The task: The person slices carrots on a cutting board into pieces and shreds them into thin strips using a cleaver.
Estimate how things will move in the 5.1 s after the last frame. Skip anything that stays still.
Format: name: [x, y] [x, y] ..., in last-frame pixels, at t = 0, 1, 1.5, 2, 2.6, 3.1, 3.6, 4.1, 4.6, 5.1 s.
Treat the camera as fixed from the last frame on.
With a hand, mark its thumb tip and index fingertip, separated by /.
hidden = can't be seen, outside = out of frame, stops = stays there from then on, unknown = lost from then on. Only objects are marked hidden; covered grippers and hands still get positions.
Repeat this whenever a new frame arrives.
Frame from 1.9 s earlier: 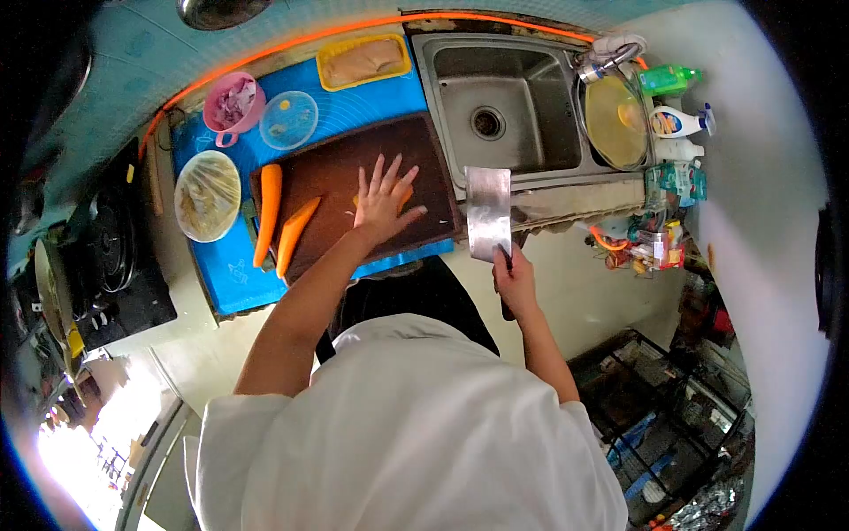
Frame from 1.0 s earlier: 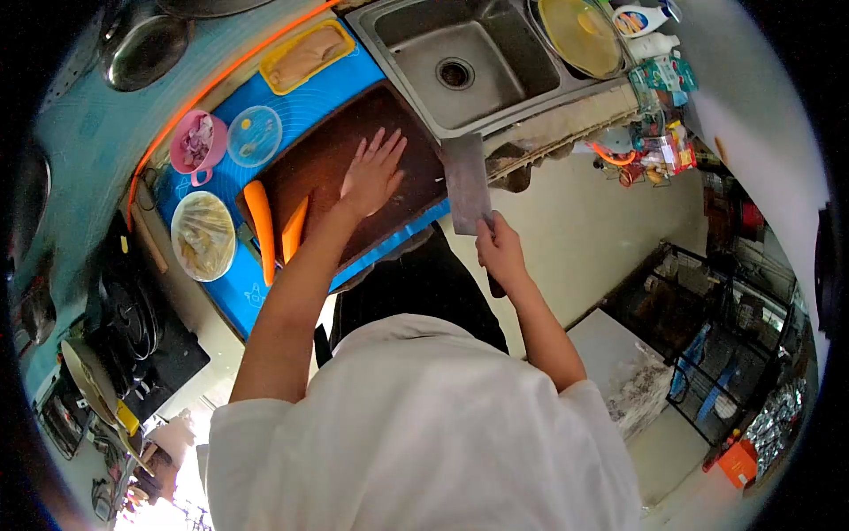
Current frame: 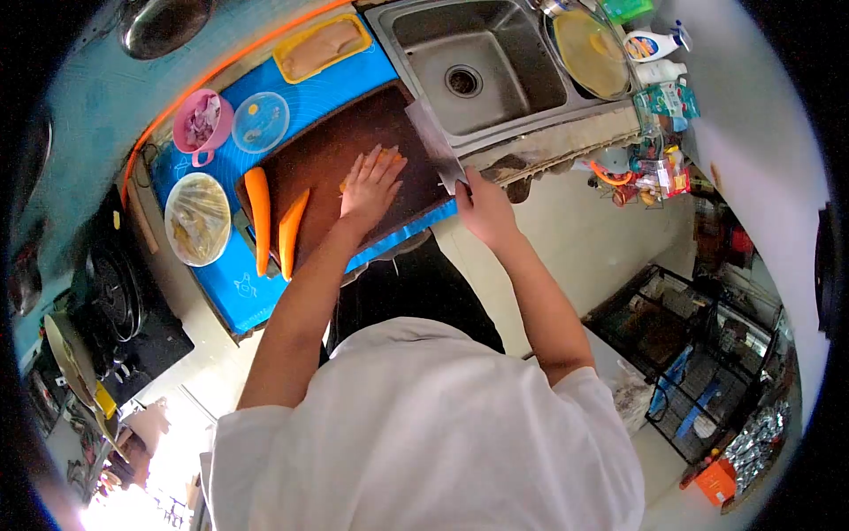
steel cleaver: [436, 149] [421, 140] [395, 150] [385, 160] [390, 147] [383, 151] [382, 141] [376, 146] [371, 147] [366, 146]
pile of cut carrot: [377, 167] [373, 171] [368, 167] stops
left hand: [399, 185]/[404, 157] [361, 205]/[374, 185] [376, 188]/[389, 165] [379, 190]/[388, 167] [380, 181]/[390, 158] [379, 185]/[386, 164] stops
right hand: [458, 187]/[467, 183] [450, 170]/[460, 168] [433, 180]/[435, 178] [434, 183]/[433, 178] [440, 167]/[437, 160] [431, 167]/[430, 159] [419, 161]/[428, 156] [411, 163]/[423, 157] [409, 169]/[420, 164] [400, 163]/[412, 158]

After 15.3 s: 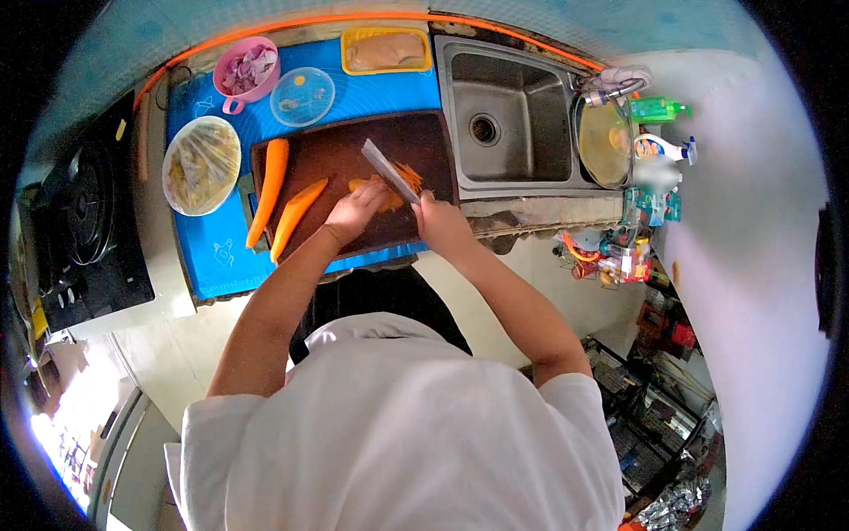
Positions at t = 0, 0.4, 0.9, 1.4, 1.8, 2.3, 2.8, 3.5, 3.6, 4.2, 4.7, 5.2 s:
steel cleaver: [391, 173] [377, 167] [393, 182] [389, 167] [385, 176] [386, 183] [384, 181] [376, 182] [374, 177] [382, 174] stops
right hand: [417, 206]/[426, 204] [399, 202]/[410, 201] [419, 215]/[428, 214] [413, 200]/[422, 201] [406, 211]/[415, 212] [410, 216]/[419, 216] [411, 215]/[420, 214] [398, 217]/[409, 216] [398, 211]/[408, 210] [403, 210]/[413, 210] [398, 205]/[409, 206] [396, 206]/[410, 210]

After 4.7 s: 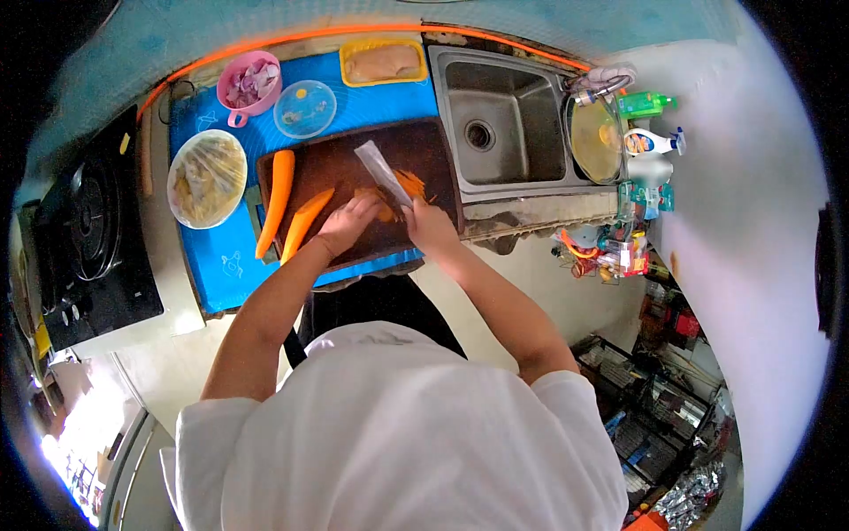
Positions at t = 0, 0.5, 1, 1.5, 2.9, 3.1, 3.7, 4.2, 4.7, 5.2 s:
steel cleaver: [385, 175] [386, 176] [376, 173] [369, 183] [376, 189] [364, 185] [364, 186] [367, 190] [387, 177] [370, 191]
right hand: [405, 209]/[415, 210] [404, 211]/[416, 214] [396, 206]/[407, 207] [392, 215]/[404, 216] [401, 221]/[413, 224] [392, 221]/[399, 222] [385, 218]/[397, 220] [390, 222]/[400, 222] [403, 207]/[413, 209] [391, 218]/[402, 221]

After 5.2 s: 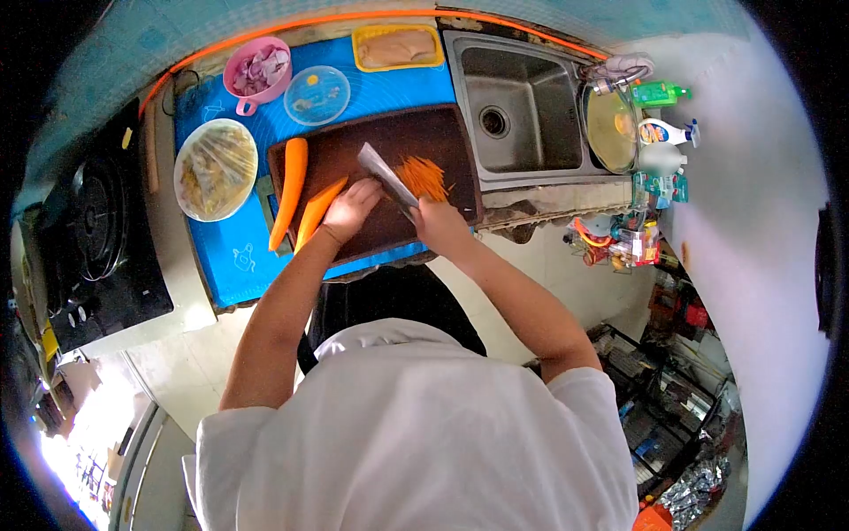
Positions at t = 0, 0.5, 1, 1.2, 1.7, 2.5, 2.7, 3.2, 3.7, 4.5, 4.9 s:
steel cleaver: [389, 179] [396, 169] [411, 177] [411, 179] [426, 175] [409, 188] [398, 183] [468, 168] [465, 181] [421, 183] [425, 185]
pile of cut carrot: [422, 179] [423, 176] [424, 176] [427, 179] [411, 186] [424, 179] [422, 179] [426, 186] [426, 185] [439, 176] [443, 177]
left hand: [368, 206]/[380, 193] [373, 210]/[387, 197] [380, 206]/[392, 194] [383, 207]/[395, 196] [382, 209]/[396, 197] [383, 210]/[396, 196] [383, 207]/[394, 195] [404, 198]/[409, 188] [399, 195]/[408, 188] [377, 222]/[390, 209] [377, 225]/[379, 219]
right hand: [412, 208]/[422, 210] [418, 202]/[431, 204] [434, 207]/[443, 207] [431, 212]/[443, 213] [444, 208]/[455, 208] [435, 217]/[446, 214] [423, 213]/[435, 213] [476, 202]/[482, 204] [478, 214]/[484, 211] [440, 209]/[448, 209] [447, 215]/[456, 215]

